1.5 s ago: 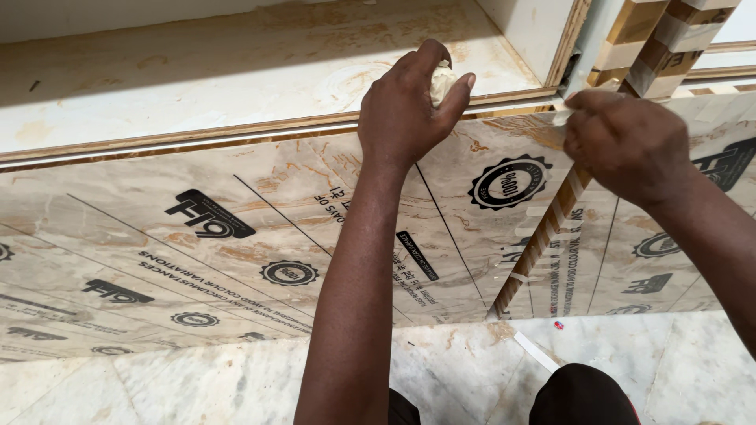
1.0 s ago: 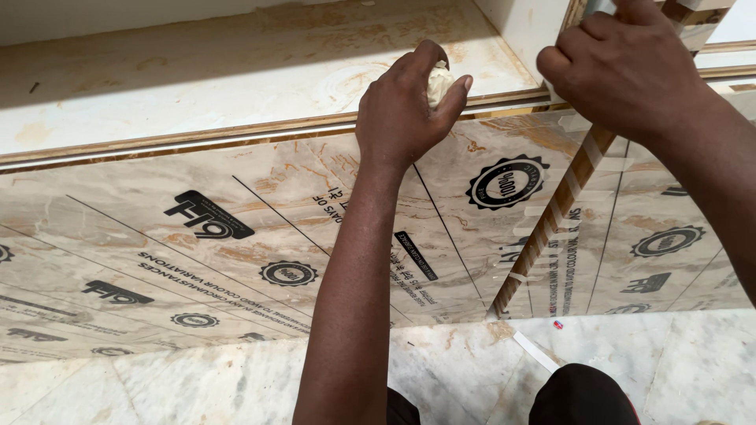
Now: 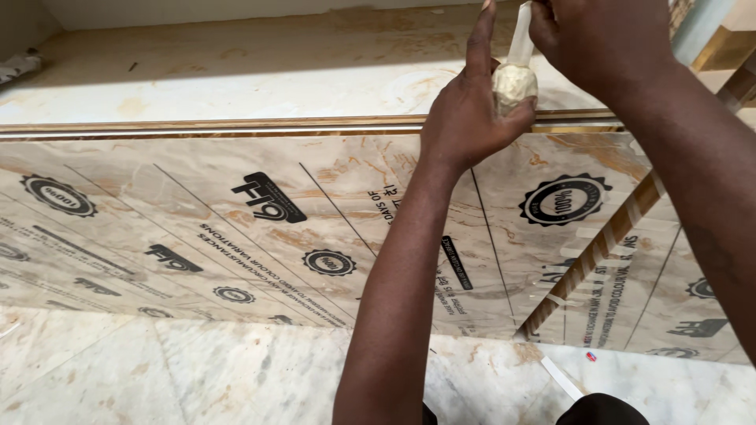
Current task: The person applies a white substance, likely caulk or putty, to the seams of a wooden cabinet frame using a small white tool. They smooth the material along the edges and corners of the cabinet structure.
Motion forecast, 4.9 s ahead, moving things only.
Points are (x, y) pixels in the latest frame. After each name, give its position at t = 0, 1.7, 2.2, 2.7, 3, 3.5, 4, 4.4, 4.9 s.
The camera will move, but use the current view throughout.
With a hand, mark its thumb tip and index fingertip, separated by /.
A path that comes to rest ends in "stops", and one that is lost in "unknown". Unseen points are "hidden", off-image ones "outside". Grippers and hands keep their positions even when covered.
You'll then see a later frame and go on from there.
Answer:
cream ball of masking tape: (514, 87) hidden hidden (509, 90) (541, 82) (515, 110) (515, 129) (526, 125) (524, 81)
strip of masking tape: hidden hidden hidden hidden hidden (605, 142) (592, 154) (590, 165) (592, 185)
left hand: (528, 102)/(483, 5) (354, 167)/(343, 147) unknown

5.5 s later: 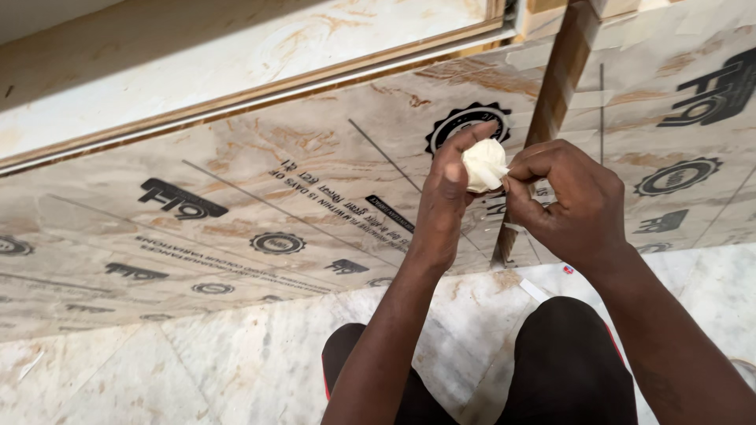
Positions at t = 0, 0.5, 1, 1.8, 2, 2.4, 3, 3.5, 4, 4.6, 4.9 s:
cream ball of masking tape: (483, 165) (492, 190) (500, 176) (487, 82) (488, 84) (478, 87) (480, 90) (481, 85) (489, 89) (577, 159) (570, 157)
strip of masking tape: (497, 170) (511, 188) hidden hidden hidden hidden hidden hidden hidden hidden hidden
strip of masking tape: hidden hidden hidden (554, 57) (556, 53) (551, 54) (592, 45) (583, 42) (615, 82) (605, 132) hidden
left hand: (458, 170)/(485, 130) (497, 210)/(496, 150) (509, 196)/(509, 145) (508, 101)/(487, 41) (508, 106)/(489, 46) (499, 105)/(479, 49) (499, 106)/(479, 53) (499, 101)/(479, 48) (518, 114)/(496, 55) (611, 203)/(590, 101) (611, 187)/(561, 131)
right hand: (507, 176)/(523, 173) (531, 176)/(535, 171) (544, 98)/(556, 94) (559, 57)/(567, 53) (560, 54)/(580, 54) (557, 59)/(568, 67) (616, 58)/(614, 58) (595, 79)/(597, 67) (651, 101)/(648, 100) (641, 151)/(637, 142) (628, 154)/(640, 139)

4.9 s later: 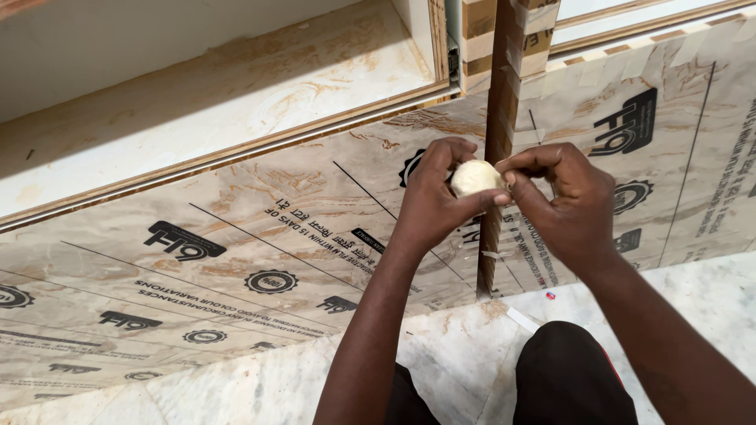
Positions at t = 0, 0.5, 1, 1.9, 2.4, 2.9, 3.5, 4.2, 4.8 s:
cream ball of masking tape: (476, 181) (420, 136) (370, 95) (372, 95) (369, 100) (371, 104) (368, 101) (375, 94) (377, 40)
strip of masking tape: hidden hidden hidden hidden hidden hidden (476, 88) (462, 121) hidden
left hand: (506, 200)/(469, 162) (449, 128)/(424, 125) (398, 86)/(379, 80) (400, 90)/(383, 87) (395, 95)/(383, 91) (401, 96)/(388, 96) (400, 97)/(386, 97) (389, 101)/(383, 79) (375, 44)/(382, 19)
right hand: (508, 174)/(513, 163) (503, 109)/(501, 71) (481, 90)/(461, 57) (471, 83)/(460, 57) (469, 87)/(470, 79) (476, 78)/(470, 77) (487, 88)/(490, 91) (449, 115)/(464, 119) (400, 79)/(405, 68)

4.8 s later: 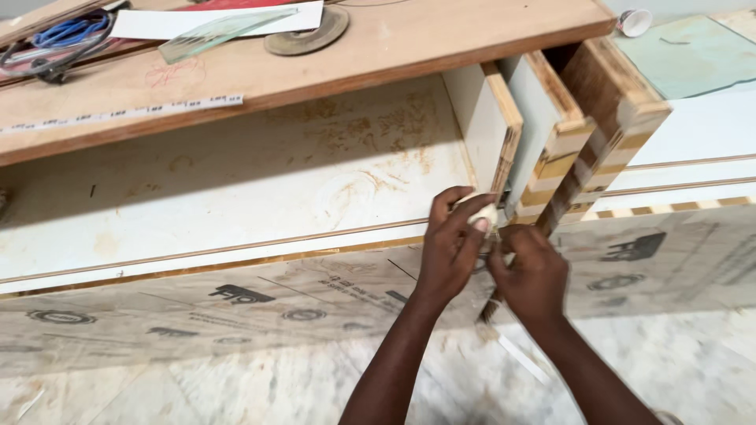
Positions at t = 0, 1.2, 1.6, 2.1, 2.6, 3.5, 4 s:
cream ball of masking tape: (484, 221) (448, 303) outside hidden hidden outside (639, 46)
strip of masking tape: hidden (483, 267) outside hidden outside hidden hidden
left hand: (482, 225)/(491, 201) (385, 283)/(432, 240) unknown
right hand: (496, 244)/(503, 238) (496, 276)/(511, 281) outside unknown

